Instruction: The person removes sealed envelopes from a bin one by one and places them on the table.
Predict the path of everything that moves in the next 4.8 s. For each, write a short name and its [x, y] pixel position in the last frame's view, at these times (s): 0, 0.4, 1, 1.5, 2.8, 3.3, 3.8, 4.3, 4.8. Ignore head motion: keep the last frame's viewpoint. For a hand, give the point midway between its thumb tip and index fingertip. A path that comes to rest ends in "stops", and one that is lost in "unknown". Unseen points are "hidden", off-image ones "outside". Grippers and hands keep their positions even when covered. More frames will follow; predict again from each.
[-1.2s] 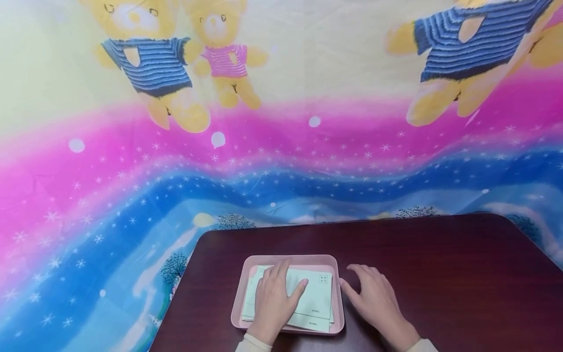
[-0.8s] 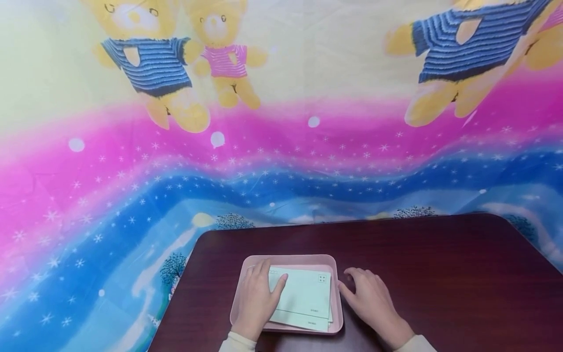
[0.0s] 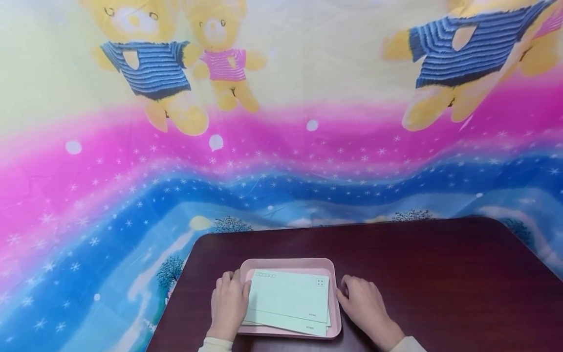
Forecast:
left hand: [247, 277] [242, 288] [240, 292] [240, 293] [238, 292] [240, 287] [244, 279] [254, 278] [265, 279]
right hand: [344, 294] [343, 296] [343, 297] [344, 298] [347, 301] [345, 296] [341, 289] [329, 283] [320, 286]

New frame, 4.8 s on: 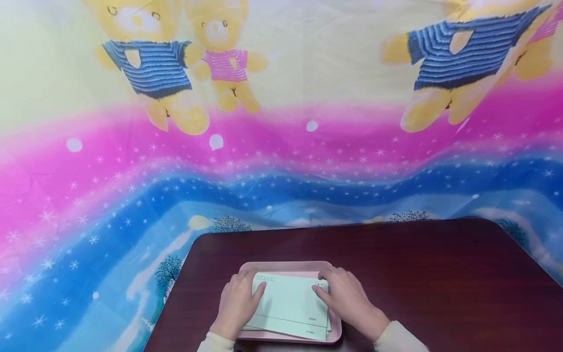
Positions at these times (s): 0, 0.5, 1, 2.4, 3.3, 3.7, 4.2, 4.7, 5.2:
pale green envelope: [288, 299] [288, 299] [288, 299] [291, 297] [293, 289] [294, 285] [298, 278] [306, 271] [317, 268]
left hand: [264, 278] [271, 279] [274, 283] [277, 283] [271, 281] [270, 278] [271, 278] [272, 275] [279, 275]
right hand: [319, 286] [313, 288] [311, 292] [309, 290] [313, 275] [313, 271] [321, 266] [331, 261] [342, 259]

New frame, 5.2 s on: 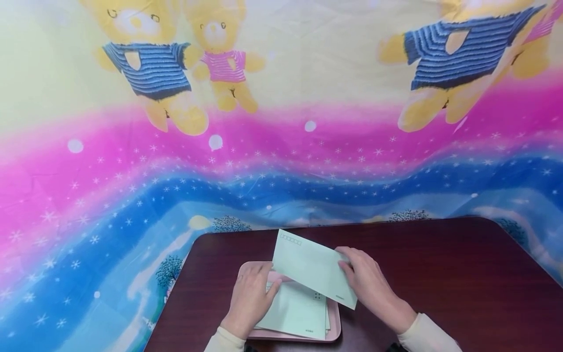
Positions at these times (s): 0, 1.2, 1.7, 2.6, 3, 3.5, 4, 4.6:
pale green envelope: [315, 267] [344, 266] [358, 265] [383, 269] [394, 271] [406, 271] [416, 270] [430, 273]
left hand: [278, 274] [294, 274] [303, 275] [318, 278] [324, 279] [335, 279] [344, 284] [354, 284]
right hand: [340, 257] [373, 258] [389, 259] [417, 266] [429, 265] [441, 266] [453, 266] [469, 269]

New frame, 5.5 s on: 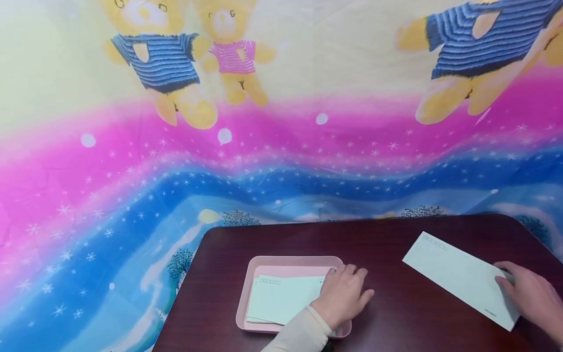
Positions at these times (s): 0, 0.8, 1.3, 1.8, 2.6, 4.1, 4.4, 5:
pale green envelope: [460, 278] [466, 281] [470, 279] [471, 277] [489, 264] [490, 258] stops
left hand: [373, 284] [373, 283] [374, 282] [376, 282] [385, 285] [379, 281] [373, 276] [363, 271]
right hand: [506, 276] [505, 278] [467, 276] [462, 278] [470, 265] [462, 258] [451, 260] [436, 262]

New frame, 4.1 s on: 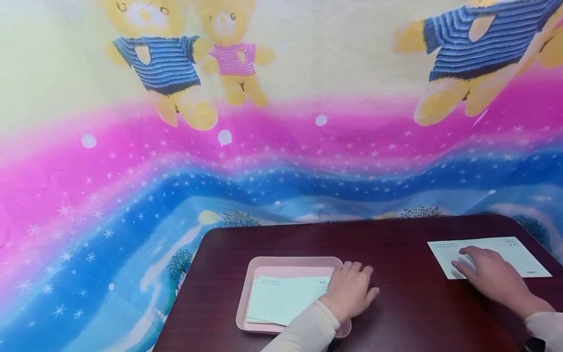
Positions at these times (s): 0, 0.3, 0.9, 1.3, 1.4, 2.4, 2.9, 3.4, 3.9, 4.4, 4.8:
left hand: [378, 281] [372, 276] [363, 271] [355, 272] [353, 272] [331, 274] [321, 277] [304, 278] [292, 280] [284, 281] [278, 285]
right hand: [461, 259] [450, 260] [435, 262] [424, 264] [422, 265] [390, 271] [373, 275] [355, 289] [335, 294] [321, 297] [315, 300]

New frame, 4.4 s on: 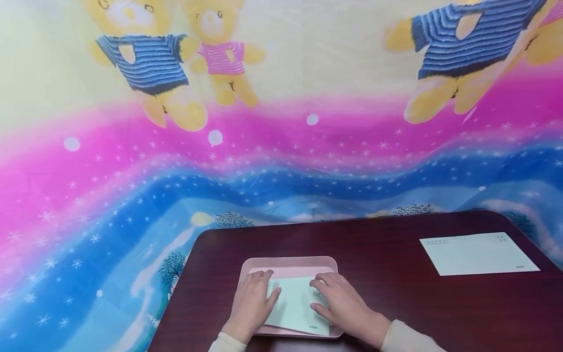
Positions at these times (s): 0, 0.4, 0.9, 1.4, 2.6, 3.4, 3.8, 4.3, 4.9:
pale green envelope: [290, 305] [290, 305] [290, 305] [291, 304] [292, 294] [296, 281] [302, 274] [309, 268] [318, 258]
left hand: [278, 283] [271, 286] [265, 288] [264, 288] [263, 286] [261, 280] [264, 278] [271, 275] [276, 272]
right hand: [314, 297] [309, 300] [308, 305] [307, 293] [309, 277] [316, 266] [324, 260] [334, 254] [344, 246]

